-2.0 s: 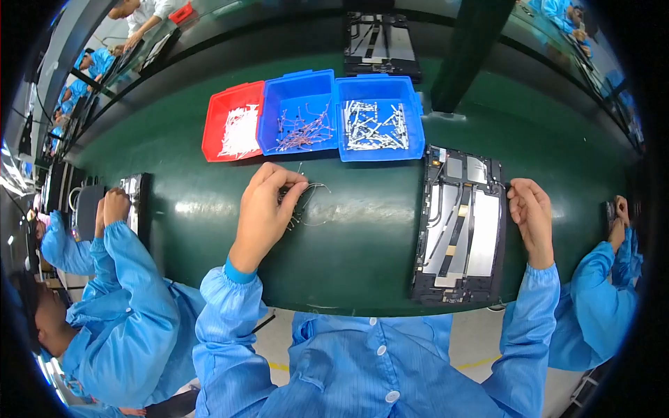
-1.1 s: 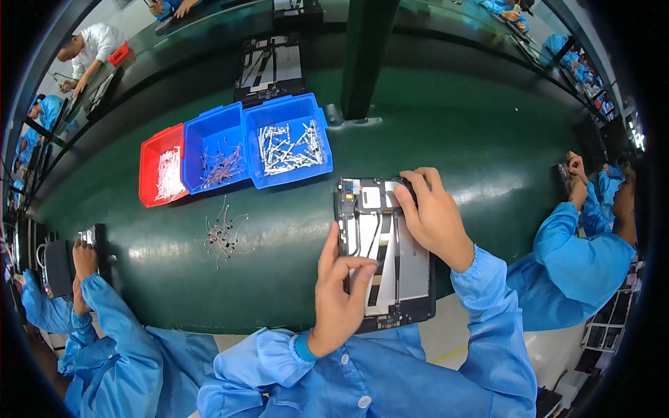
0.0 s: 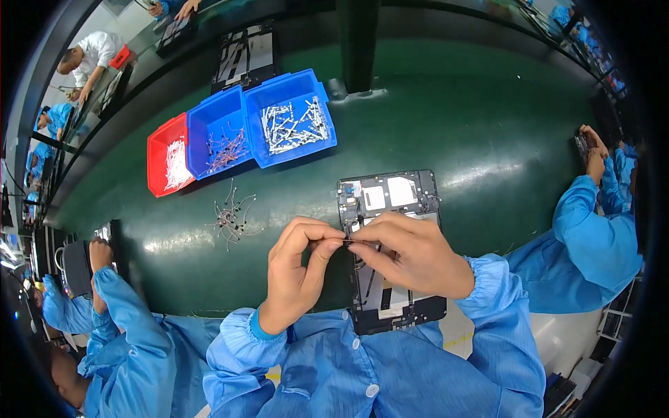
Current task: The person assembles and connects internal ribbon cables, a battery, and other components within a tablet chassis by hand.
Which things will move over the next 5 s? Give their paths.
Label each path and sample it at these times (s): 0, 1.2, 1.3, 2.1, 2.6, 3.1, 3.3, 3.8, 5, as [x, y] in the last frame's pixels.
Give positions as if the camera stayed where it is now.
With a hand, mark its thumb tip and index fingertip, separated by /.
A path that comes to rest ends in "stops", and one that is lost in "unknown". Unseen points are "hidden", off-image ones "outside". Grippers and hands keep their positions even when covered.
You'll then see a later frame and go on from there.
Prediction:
left hand: [337, 240]/[335, 233] [334, 245]/[338, 232] [336, 245]/[339, 231] [337, 245]/[341, 231] [337, 229]/[335, 230] [335, 229]/[334, 230] [336, 228]/[334, 231] [339, 229]/[333, 229] [340, 223]/[334, 218]
right hand: [361, 254]/[355, 232] [353, 246]/[351, 236] [354, 245]/[352, 237] [361, 242]/[359, 234] [361, 233]/[358, 226] [359, 233]/[358, 227] [359, 232]/[358, 226] [360, 234]/[360, 228] [295, 133]/[297, 132]

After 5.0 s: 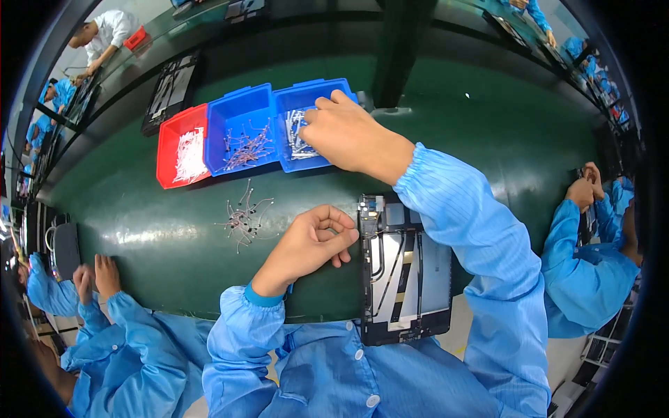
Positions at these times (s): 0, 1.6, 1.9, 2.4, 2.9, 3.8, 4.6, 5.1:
open black tablet chassis: [406, 270] [406, 270] [406, 270] [406, 270] [404, 269] [391, 141] [389, 146] [392, 149]
small white button flex strip: hidden [343, 210] [342, 221] [437, 193] [442, 222] [467, 197] [462, 209] [462, 211]
left hand: [358, 235]/[352, 229] [334, 207]/[336, 207] [334, 217]/[337, 217] [184, 158]/[181, 163] [401, 270]/[393, 257] [407, 199]/[404, 177] [398, 205]/[396, 175] [405, 202]/[404, 176]
right hand: [319, 139]/[321, 138] [354, 210]/[348, 205] [357, 220]/[355, 217] [442, 191]/[441, 193] [446, 224]/[446, 223] [472, 197]/[475, 198] [467, 209]/[471, 208] [471, 200]/[472, 195]

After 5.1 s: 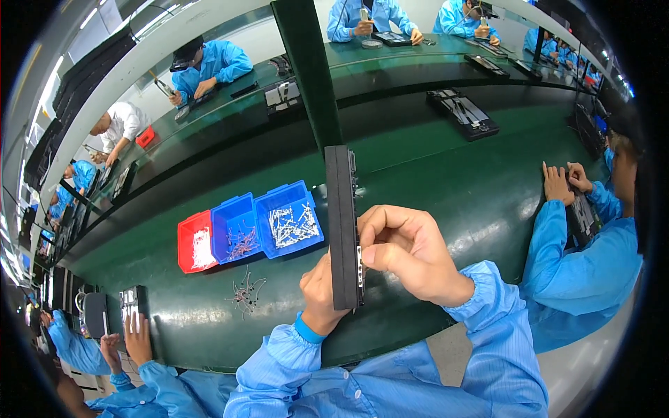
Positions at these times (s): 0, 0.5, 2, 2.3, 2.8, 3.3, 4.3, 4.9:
open black tablet chassis: [344, 228] [345, 226] [348, 224] [330, 218] [386, 194] [295, 168] stops
open black tablet chassis: [462, 113] [462, 113] [462, 113] [462, 113] [462, 113] [412, 122] [434, 167] [376, 304]
small component with thin wires: hidden hidden hidden hidden hidden hidden [256, 300] [319, 300]
left hand: [359, 267]/[350, 247] [360, 268]/[348, 242] [363, 266]/[343, 233] [355, 264]/[349, 260] [394, 272]/[372, 250] [359, 299]/[357, 282] [260, 300]/[255, 297] [314, 303]/[314, 298]
right hand: [365, 257]/[367, 254] [365, 257]/[364, 235] [364, 285]/[362, 226] [445, 215]/[444, 186] [455, 200]/[446, 208] [431, 147]/[428, 150] [475, 183]/[477, 201] [432, 354]/[427, 357]

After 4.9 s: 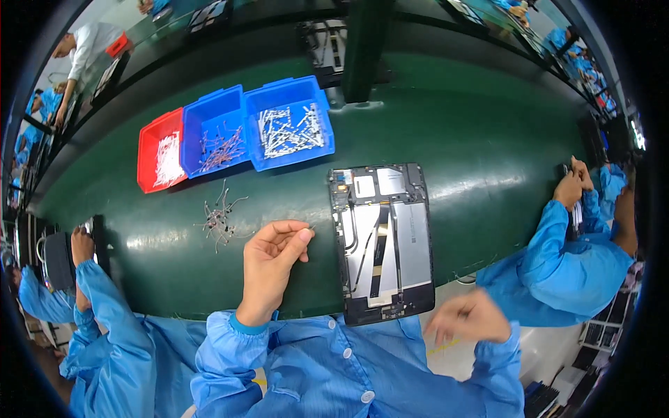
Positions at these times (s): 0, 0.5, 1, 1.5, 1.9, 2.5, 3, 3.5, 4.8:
open black tablet chassis: [383, 242] [377, 252] [367, 271] stops
small component with thin wires: [313, 231] [365, 246] [323, 254] [325, 245] [321, 246] [320, 245] [320, 246] [325, 244] hidden
left hand: [308, 234]/[306, 228] [358, 250]/[359, 247] [318, 259]/[314, 250] [312, 253]/[316, 241] [312, 250]/[311, 243] [314, 248]/[312, 247] [312, 251]/[310, 248] [319, 247]/[312, 243] [290, 201]/[293, 199]
right hand: [436, 309]/[427, 310] [387, 192]/[381, 171] [354, 250]/[355, 223] [341, 251]/[340, 243] [337, 255]/[344, 248] [337, 253]/[339, 247] [336, 253]/[338, 247] [346, 252]/[350, 247] [310, 196]/[309, 183]

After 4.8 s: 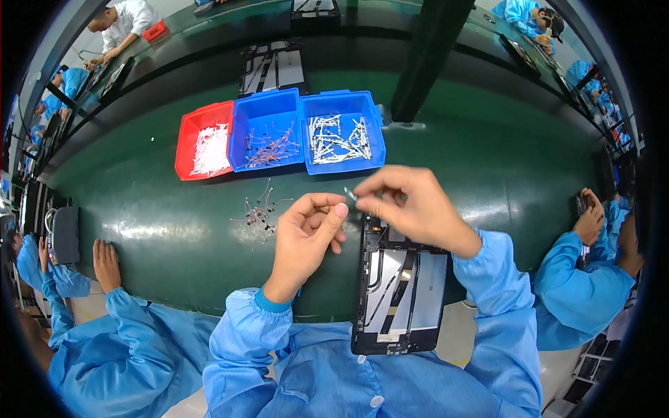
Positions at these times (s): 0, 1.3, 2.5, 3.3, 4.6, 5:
open black tablet chassis: [402, 284] [402, 280] [417, 157] [422, 162] [429, 166] [431, 164]
small white button flex strip: [350, 194] [434, 258] [476, 204] [475, 210] stops
left hand: [343, 206]/[343, 205] [374, 284]/[358, 253] [419, 215]/[422, 191] [417, 217]/[421, 189] [417, 216]/[426, 189] [418, 218]/[420, 196]
right hand: [363, 204]/[362, 191] [437, 260]/[439, 259] [479, 204]/[483, 204] [478, 213]/[481, 212] [480, 205]/[480, 187] [479, 217]/[483, 178]

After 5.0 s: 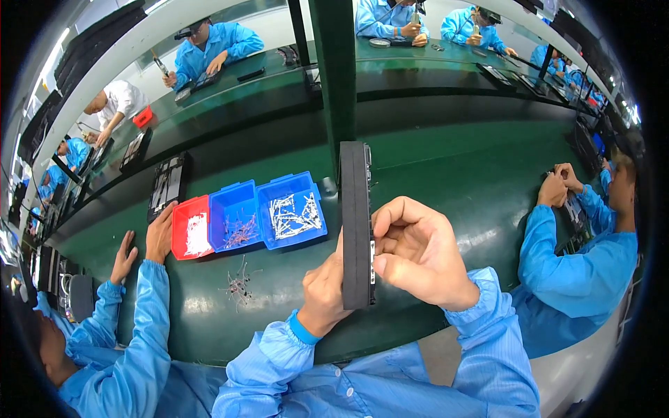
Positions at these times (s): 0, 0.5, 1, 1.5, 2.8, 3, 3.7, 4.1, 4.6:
open black tablet chassis: [356, 225] [357, 224] [361, 226] [355, 226] [389, 137] [374, 134] stops
open black tablet chassis: hidden hidden [481, 118] [481, 118] [481, 118] [481, 118] [453, 110] [435, 121] [413, 205]
left hand: [366, 270]/[359, 252] [368, 270]/[362, 258] [366, 269]/[351, 232] [363, 269]/[351, 234] [389, 281]/[380, 261] [376, 289]/[379, 272] [398, 288]/[400, 265] [250, 286]/[245, 277] [233, 272]/[232, 270]
right hand: [376, 265]/[376, 232] [379, 271]/[378, 220] [382, 247]/[380, 216] [376, 267]/[371, 216] [422, 152]/[417, 153] [442, 148]/[442, 143] [488, 126]/[489, 125] [467, 127]/[463, 127] [469, 234]/[454, 260]

